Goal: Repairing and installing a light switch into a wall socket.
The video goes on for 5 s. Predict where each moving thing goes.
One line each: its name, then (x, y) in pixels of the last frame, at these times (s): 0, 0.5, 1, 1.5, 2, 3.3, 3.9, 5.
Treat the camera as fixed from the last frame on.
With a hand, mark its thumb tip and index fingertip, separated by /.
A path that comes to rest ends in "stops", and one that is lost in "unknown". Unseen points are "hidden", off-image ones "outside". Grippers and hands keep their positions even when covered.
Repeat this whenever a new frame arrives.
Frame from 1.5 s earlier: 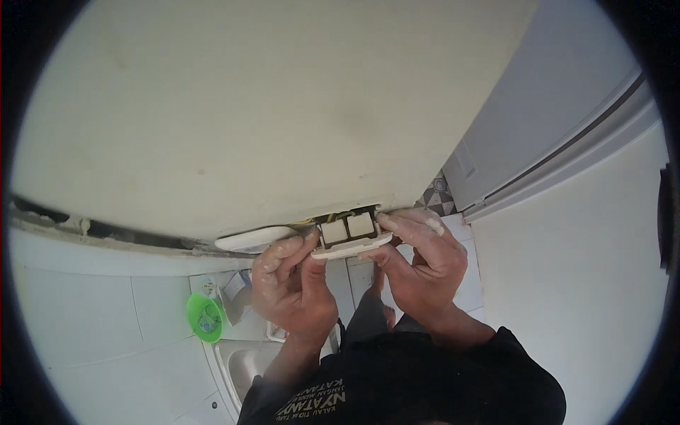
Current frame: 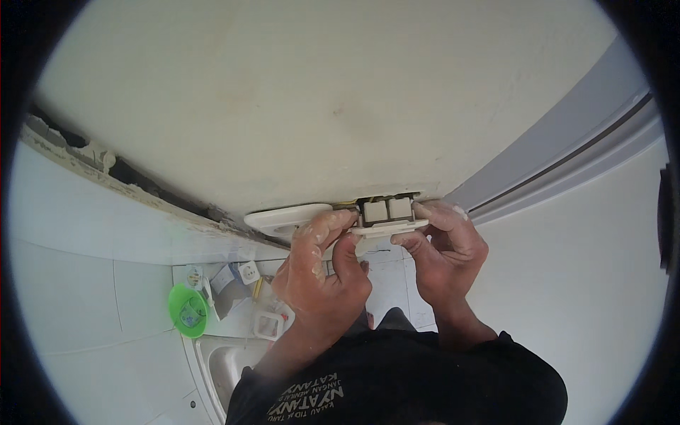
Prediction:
yellow and black screwdriver: (257, 289) (257, 289) (257, 289) (257, 289) (254, 296) (382, 329) stops
left hand: (348, 233)/(334, 215) (338, 232)/(319, 218) (210, 318)/(198, 317) (247, 353)/(243, 351) (241, 332)/(239, 328) (362, 244)/(374, 235) (363, 240)/(376, 235) (375, 252)/(385, 239)
right hand: (397, 235)/(416, 205) (392, 234)/(409, 206) (378, 275)/(379, 267) (276, 305)/(273, 303) (255, 287)/(258, 281) (382, 365)/(398, 345) (379, 363)/(392, 344) (379, 361)/(388, 337)

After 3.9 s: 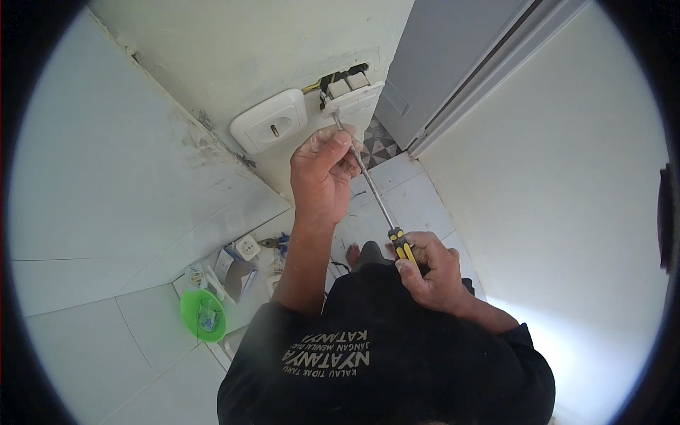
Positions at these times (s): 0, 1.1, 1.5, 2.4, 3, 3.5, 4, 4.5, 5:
yellow and black screwdriver: (387, 216) (387, 217) (386, 220) (410, 202) (412, 202) (405, 204) (433, 198) (407, 85) (401, 84)
left hand: (338, 136)/(346, 130) (352, 142)/(356, 133) (348, 147)/(357, 137) (366, 128)/(369, 115) (365, 121)/(368, 119) (372, 128)/(373, 122) (376, 121)/(380, 116) (354, 152)/(349, 135) (320, 129)/(315, 115)
right hand: (402, 261)/(405, 238) (401, 251)/(398, 225) (405, 248)/(388, 227) (414, 231)/(415, 204) (430, 227)/(426, 205) (417, 231)/(413, 213) (437, 217)/(436, 207) (368, 120)/(375, 94) (363, 122)/(371, 97)

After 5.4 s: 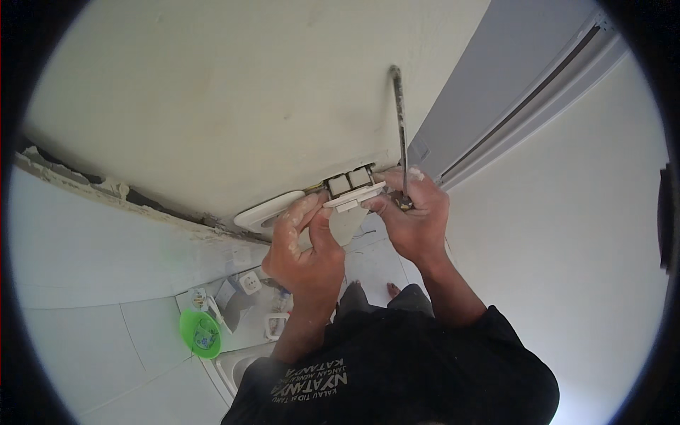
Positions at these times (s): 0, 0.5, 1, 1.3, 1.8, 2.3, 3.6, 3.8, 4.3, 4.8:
white double light switch: (353, 191) (352, 186) (354, 189) (345, 179) (344, 176) (351, 168) (347, 161) stops
yellow and black screwdriver: (404, 165) (417, 166) (395, 143) (375, 130) (399, 133) (396, 127) (409, 180) (410, 188) (428, 249) (425, 246)
left hand: (320, 208)/(306, 197) (320, 214)/(275, 214) (315, 190)/(237, 203) (296, 176)/(238, 188) (299, 178)/(272, 183) (328, 175)/(333, 154) (329, 171)/(330, 145) stops
right hand: (366, 199)/(378, 176) (372, 192)/(381, 183) (361, 184)/(375, 177) (352, 176)/(371, 164) (352, 167)/(370, 166) (358, 156)/(373, 154) (356, 163)/(358, 129) (402, 223)/(406, 186) (433, 275)/(443, 255) (432, 270)/(439, 251)

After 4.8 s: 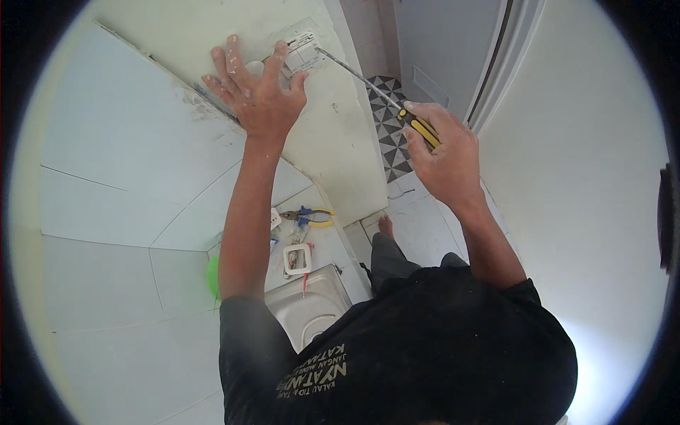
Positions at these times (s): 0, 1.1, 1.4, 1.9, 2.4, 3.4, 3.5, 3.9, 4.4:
yellow and black screwdriver: (393, 104) (393, 105) (391, 105) (393, 106) (368, 92) (371, 91) (371, 90) (369, 87) (356, 87)
right hand: (412, 131)/(412, 108) (413, 132)/(410, 109) (411, 132)/(408, 108) (412, 133)/(410, 108) (387, 126)/(395, 102) (399, 111)/(400, 101) (399, 115)/(401, 104) (392, 105)/(392, 86) (378, 119)/(384, 99)

